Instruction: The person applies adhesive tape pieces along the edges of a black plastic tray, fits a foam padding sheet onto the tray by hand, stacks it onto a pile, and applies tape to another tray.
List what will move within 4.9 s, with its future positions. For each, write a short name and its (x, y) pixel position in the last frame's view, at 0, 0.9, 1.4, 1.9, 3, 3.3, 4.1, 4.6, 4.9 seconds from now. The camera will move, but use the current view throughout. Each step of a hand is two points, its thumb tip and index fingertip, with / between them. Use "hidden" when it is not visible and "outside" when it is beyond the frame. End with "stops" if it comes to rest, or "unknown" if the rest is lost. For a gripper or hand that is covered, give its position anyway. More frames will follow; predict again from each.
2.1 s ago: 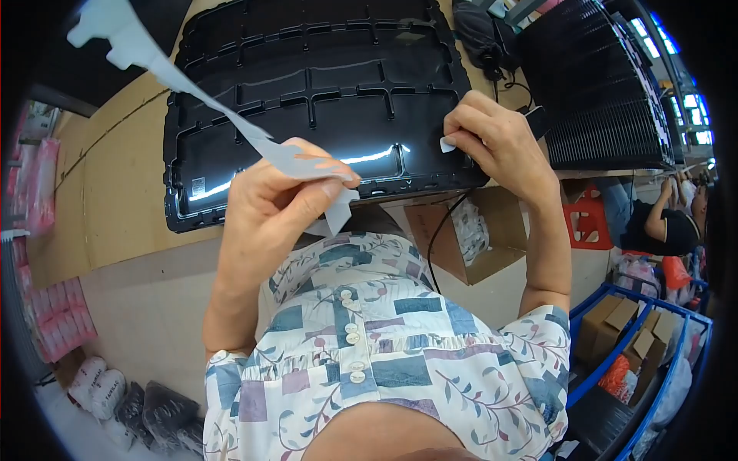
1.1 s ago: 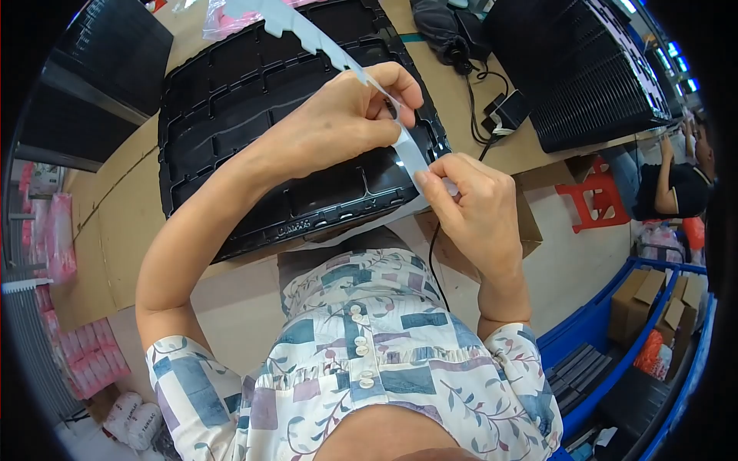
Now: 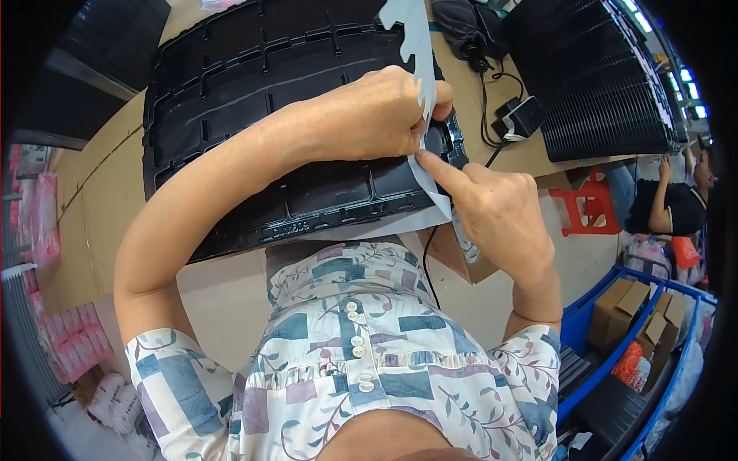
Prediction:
white tabbed tape strip: (424, 71) (260, 205) (264, 194) (311, 80) (211, 57) (205, 73) (192, 68) (198, 57) (197, 56)
small white tape piece: hidden hidden (372, 245) (369, 128) outside outside outside outside outside
left hand: (415, 139)/(424, 118) (409, 170)/(422, 161) (358, 260)/(378, 238) (363, 123)/(359, 113) (291, 85)/(292, 97) (282, 90)/(288, 107) (273, 91)/(273, 104) (262, 73)/(263, 71) (261, 74)/(263, 77)
right hand: (458, 186)/(430, 150) (455, 198)/(438, 171) (456, 213)/(439, 217) (392, 127)/(384, 131) outside outside outside outside outside

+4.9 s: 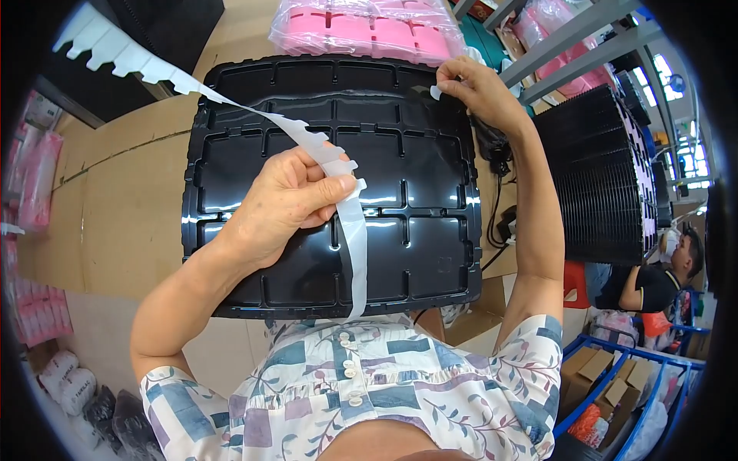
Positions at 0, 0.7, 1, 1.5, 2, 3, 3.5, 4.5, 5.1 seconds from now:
white tabbed tape strip: (288, 126) (296, 129) (292, 124) (296, 121) (282, 109) (176, 156) (144, 185) (134, 188) (138, 188)
small white tape piece: hidden hidden hidden hidden (336, 152) (257, 92) (230, 94) (228, 93) (302, 103)
left hand: (353, 179)/(351, 178) (357, 189)/(357, 183) (358, 191)/(356, 184) (349, 177)/(354, 167) (329, 147)/(333, 151) (208, 216)/(212, 195) (183, 218)/(184, 198) (179, 221)/(176, 207) (178, 222)/(177, 197)
right hand: (443, 84)/(448, 84) (432, 89)/(440, 85) (435, 89)/(437, 84) (444, 84)/(442, 90) (340, 149)/(350, 146) (257, 81)/(269, 76) (226, 88)/(237, 79) (229, 88)/(238, 82) (233, 88)/(234, 78)

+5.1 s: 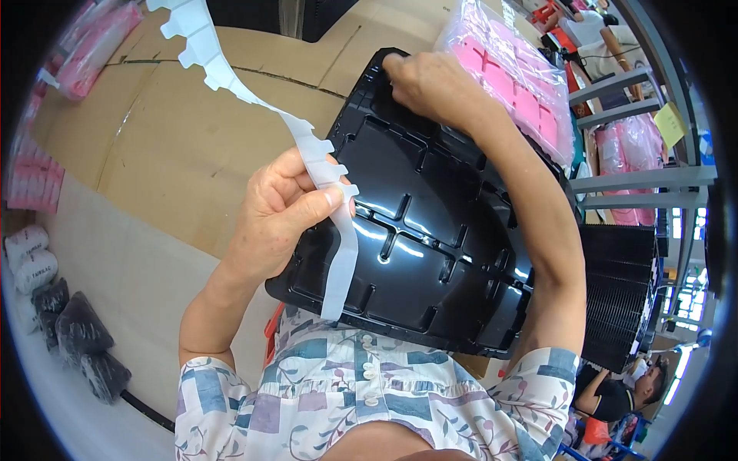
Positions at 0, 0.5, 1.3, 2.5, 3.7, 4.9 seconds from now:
white tabbed tape strip: (297, 129) (125, 107) outside stops
pink foam padding sheet: hidden hidden (523, 82) (511, 86) (527, 123) (475, 236)
small white tape piece: (481, 151) (549, 230) hidden hidden hidden hidden
left hand: (333, 199)/(340, 170) (162, 180)/(171, 156) (468, 64)/(466, 59) (488, 52)/(486, 50) (447, 102)/(450, 103) (332, 241)/(348, 228)
right hand: (402, 80)/(406, 72) (557, 221)/(558, 230) (495, 349)/(495, 357) (497, 66)/(497, 63) (572, 217)/(586, 198) (520, 313)/(529, 303)

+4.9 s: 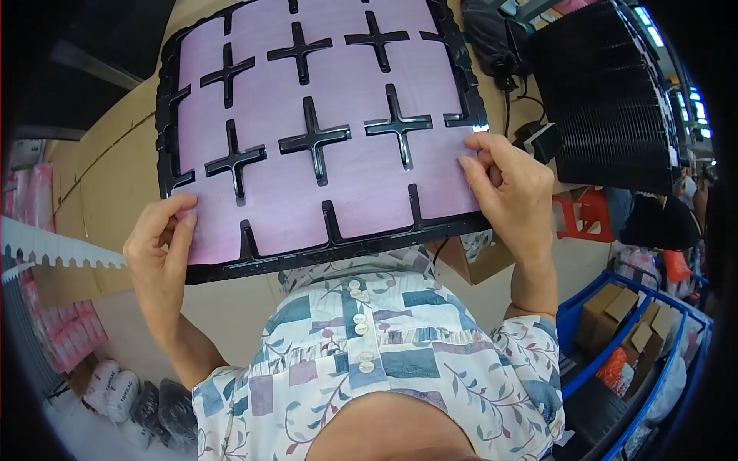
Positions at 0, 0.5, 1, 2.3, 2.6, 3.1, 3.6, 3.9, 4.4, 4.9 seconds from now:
black plastic tray: (314, 113) (314, 113) (314, 113) (314, 113) (314, 113) (314, 113) (315, 102) (313, 103) (309, 105) (363, 60)
pink foam padding sheet: (314, 109) (291, 115) (281, 121) (285, 101) (304, 101) (314, 100) (312, 98) (310, 100) (305, 104) (366, 56)
left hand: (186, 216)/(188, 198) (188, 217)/(189, 207) (186, 216)/(184, 204) (235, 109)/(206, 52) (241, 95)/(215, 42) (238, 97)/(195, 47) (214, 67)/(195, 35) (180, 81)/(176, 62) (138, 187)/(144, 141) (131, 168)/(131, 115)
right hand: (468, 159)/(473, 140) (465, 157)/(472, 150) (461, 156)/(465, 149) (450, 220)/(457, 171) (475, 124)/(479, 93) (414, 28)/outside (461, 1)/outside (455, 30)/(452, 9) (476, 132)/(485, 91) (550, 108)/(557, 53)

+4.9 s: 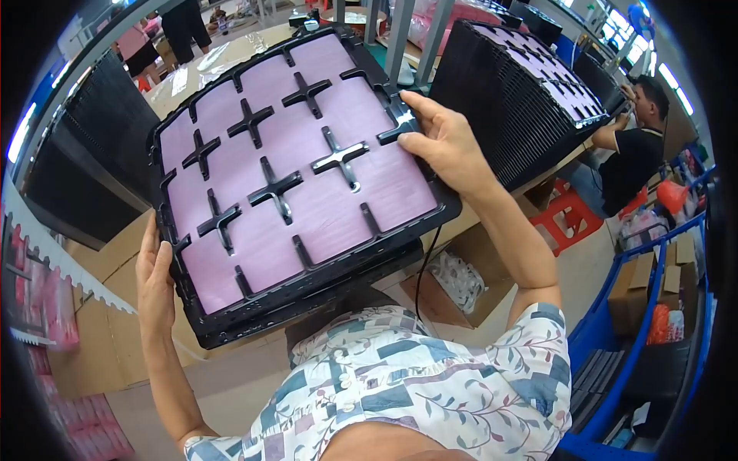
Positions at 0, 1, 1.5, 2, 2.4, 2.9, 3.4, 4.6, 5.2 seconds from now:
white tabbed tape strip: (52, 254) (52, 254) (52, 254) (102, 303) (116, 330) (119, 331) (149, 305) (128, 333) (126, 332)
black plastic tray: (291, 161) (544, 68) (525, 51) stops
pink foam padding sheet: (291, 158) (544, 66) (525, 51) stops
small white tape piece: hidden hidden hidden hidden hidden hidden (221, 295) (203, 301) (208, 304)
left hand: (165, 238)/(159, 212) (487, 144)/(479, 106) (172, 283)/(155, 255) (157, 320)/(156, 303) (175, 335)/(185, 330) (159, 340)/(167, 299) (206, 294)/(203, 289) (184, 350)/(188, 334) (185, 343)/(186, 326)
right hand: (403, 135)/(399, 98) (531, 100)/(535, 73) (544, 94)/(537, 68) (388, 202)/(377, 165) (225, 331)/(206, 315) (230, 329)/(202, 305) (227, 293)/(227, 284) (198, 290)/(205, 283) (208, 296)/(208, 285)

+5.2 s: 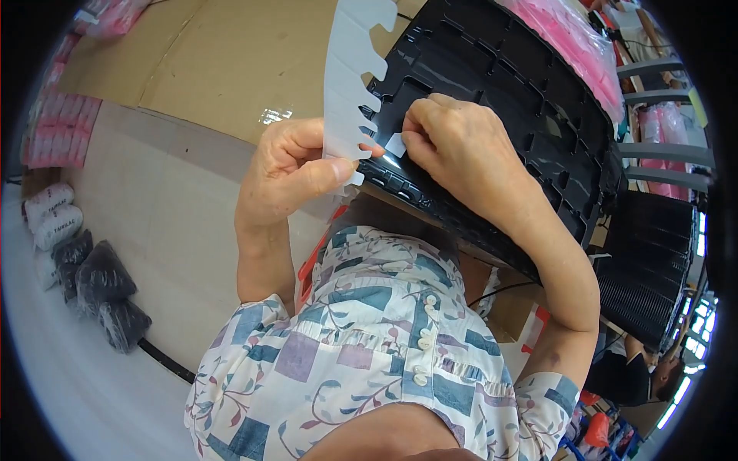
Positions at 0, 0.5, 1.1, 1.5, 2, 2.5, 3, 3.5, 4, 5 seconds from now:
white tabbed tape strip: (346, 86) (428, 84) (442, 83) (424, 82) (511, 84) (403, 9) outside outside outside outside
small white tape piece: (395, 144) (429, 139) (472, 134) (496, 164) hidden hidden hidden hidden hidden hidden
small white tape piece: (355, 179) (386, 196) (396, 187) (456, 158) (498, 148) (518, 39) (502, 11) (494, 19) (495, 13) hidden
left hand: (340, 169)/(368, 151) (367, 185)/(377, 181) (382, 180)/(382, 182) (445, 152)/(446, 135) (501, 133)/(500, 129) (435, 73)/(436, 82) (459, 50)/(465, 53) (458, 14)/(457, 15) (469, 3)/(469, 2) (489, 1)/outside
right hand: (410, 140)/(420, 130) (428, 142)/(436, 135) (485, 128)/(481, 141) (498, 153)/(501, 153) (499, 155)/(500, 154) (535, 39)/(534, 46) (504, 12)/(512, 21) (499, 13)/(506, 17) (495, 12)/(488, 19) (473, 40)/(471, 59)

